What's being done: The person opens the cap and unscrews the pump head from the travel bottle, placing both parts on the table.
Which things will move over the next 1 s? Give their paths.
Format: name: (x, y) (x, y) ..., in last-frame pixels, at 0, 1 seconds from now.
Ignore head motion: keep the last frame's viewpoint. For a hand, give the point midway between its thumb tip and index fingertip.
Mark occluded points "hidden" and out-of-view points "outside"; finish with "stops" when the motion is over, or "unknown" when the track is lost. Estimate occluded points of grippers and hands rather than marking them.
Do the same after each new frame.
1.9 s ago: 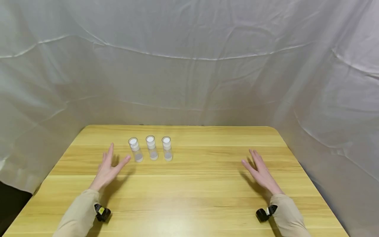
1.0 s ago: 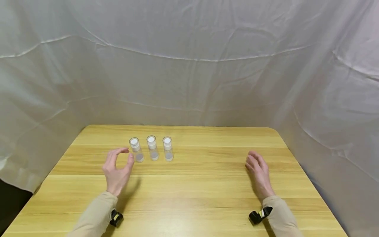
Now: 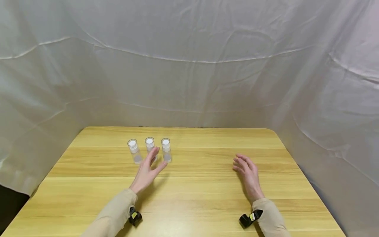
left hand: (163, 154) (171, 151)

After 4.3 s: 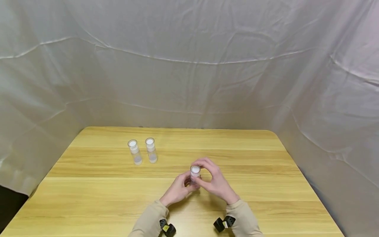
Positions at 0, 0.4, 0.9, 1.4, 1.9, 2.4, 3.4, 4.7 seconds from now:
clear plastic cap: (195, 170) (196, 171) (195, 172) (195, 171) (195, 172) (195, 172) (199, 164) (229, 152)
right hand: (193, 172) (194, 175) (194, 175) (194, 175) (194, 175) (194, 174) (197, 168) (227, 153)

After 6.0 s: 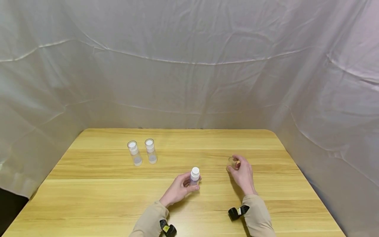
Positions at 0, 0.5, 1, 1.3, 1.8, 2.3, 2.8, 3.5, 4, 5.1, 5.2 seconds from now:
right hand: (232, 162) (233, 162) (236, 161) (237, 161) (239, 154) (233, 150) (212, 156) (192, 169) (192, 174) stops

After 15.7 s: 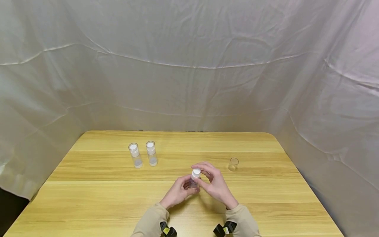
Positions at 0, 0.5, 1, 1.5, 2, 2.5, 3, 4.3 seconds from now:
white pump head: (196, 173) (200, 167) (208, 166) (213, 169) (214, 169) stops
right hand: (194, 174) (200, 166) (208, 163) (213, 166) (213, 167) (215, 166) (216, 164) (217, 163)

